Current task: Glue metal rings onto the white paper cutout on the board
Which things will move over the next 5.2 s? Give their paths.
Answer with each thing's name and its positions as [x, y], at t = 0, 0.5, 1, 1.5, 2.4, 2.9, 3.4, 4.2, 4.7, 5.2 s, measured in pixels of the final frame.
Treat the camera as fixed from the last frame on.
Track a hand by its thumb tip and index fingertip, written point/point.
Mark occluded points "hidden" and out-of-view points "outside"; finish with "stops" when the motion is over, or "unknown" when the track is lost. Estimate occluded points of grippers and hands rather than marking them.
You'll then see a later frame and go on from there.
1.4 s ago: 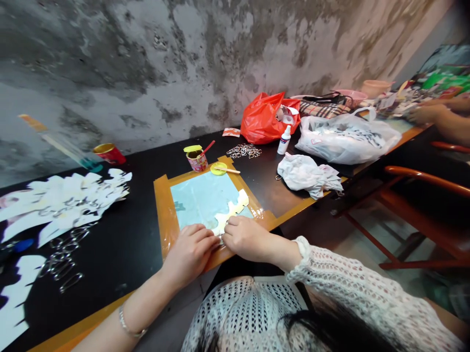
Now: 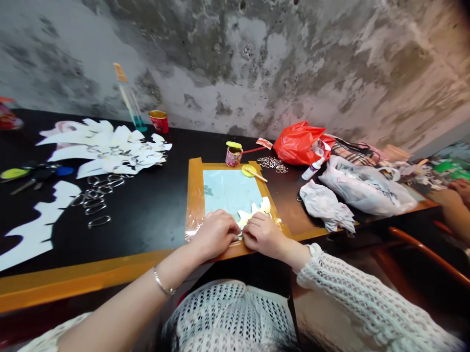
white notched paper cutout: [253, 212] [253, 213] [253, 214] [252, 215] [251, 217] [253, 216] [250, 217] [248, 218] [244, 219] [252, 226]
left hand: [235, 236]/[238, 236] [235, 235]/[238, 236] [235, 234]/[238, 236] [236, 234]/[238, 237] [236, 235]/[239, 236] [233, 237]/[241, 236] [234, 243]/[242, 237] [235, 243]/[238, 237] [236, 235]/[232, 237] [231, 228]/[231, 225]
right hand: [244, 231]/[246, 237] [244, 238]/[244, 238] [244, 234]/[247, 240] [243, 239]/[244, 243] [243, 252]/[241, 236] [257, 242]/[250, 236] [248, 233]/[246, 236] [263, 222]/[260, 223] [271, 209]/[268, 199] [287, 221]/[286, 216]

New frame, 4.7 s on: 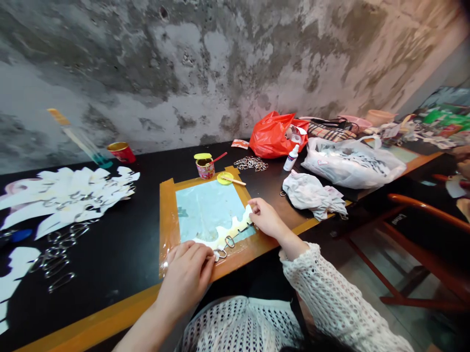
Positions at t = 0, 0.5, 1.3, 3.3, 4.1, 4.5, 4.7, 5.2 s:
white notched paper cutout: [225, 235] [232, 241] [210, 243] [229, 244] [229, 244] [210, 244] [205, 244] [204, 242]
oval metal ring: [221, 253] [222, 255] [220, 256] [205, 254] stops
left hand: [213, 258]/[211, 260] [207, 252]/[209, 246] [210, 257]/[209, 252] [177, 248]/[171, 241] [188, 253]/[188, 248] [200, 257]/[202, 250] stops
right hand: [254, 215]/[249, 205] [268, 226]/[268, 219] [216, 242]/[221, 246] [302, 193]/[300, 196] [307, 194]/[308, 188] [216, 240]/[219, 243] [211, 246]/[217, 245] [204, 251]/[211, 252]

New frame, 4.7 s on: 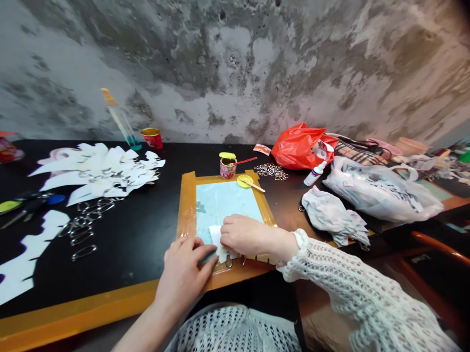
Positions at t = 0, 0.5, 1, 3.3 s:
white notched paper cutout: [220, 243] [218, 241] [225, 229] [240, 232]
left hand: [216, 256]/[216, 250] [216, 255]/[215, 251] [215, 255]/[215, 249] [209, 220]/[209, 224]
right hand: [226, 247]/[232, 247] [218, 251]/[225, 253] [230, 231]/[236, 233] [329, 222]/[328, 219]

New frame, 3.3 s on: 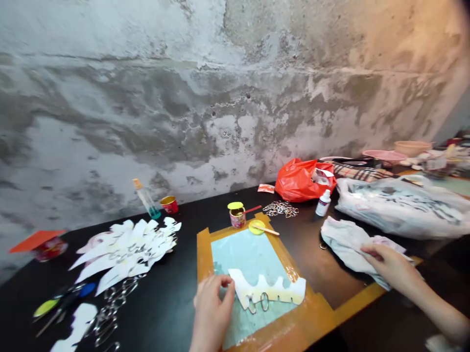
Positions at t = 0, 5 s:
red-handled glue brush: [252, 210] [264, 200]
right hand: [362, 254]/[360, 250] [281, 199]/[279, 200]

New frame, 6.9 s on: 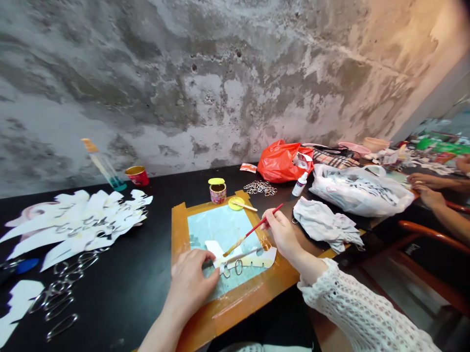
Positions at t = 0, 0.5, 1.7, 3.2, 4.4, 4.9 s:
white notched paper cutout: [241, 258] [240, 258] [240, 258] [235, 256] [218, 256] [217, 255]
red-handled glue brush: [253, 231] [248, 234] [248, 205] [239, 197] stops
left hand: [215, 268]/[214, 263] [215, 272]/[215, 264] [213, 273]/[214, 266] [215, 271]/[218, 265] [225, 293]/[226, 274] [224, 292]/[226, 274]
right hand: [268, 211]/[265, 218] [259, 212]/[258, 222] [270, 192]/[268, 198] [231, 283]/[233, 286] [228, 262]/[227, 263] [230, 264]/[225, 263]

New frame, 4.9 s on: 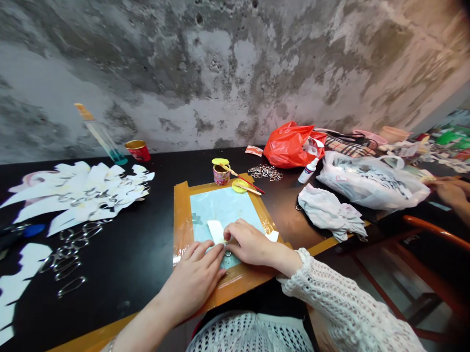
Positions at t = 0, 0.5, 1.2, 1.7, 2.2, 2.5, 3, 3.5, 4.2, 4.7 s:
right hand: [231, 244]/[226, 242] [228, 241]/[224, 241] [229, 238]/[224, 239] [228, 237]/[223, 237] [224, 239]/[226, 232] [223, 238]/[226, 230] [227, 240]/[231, 231] [227, 234]/[233, 228] [228, 236]/[231, 231] [227, 240]/[231, 234]

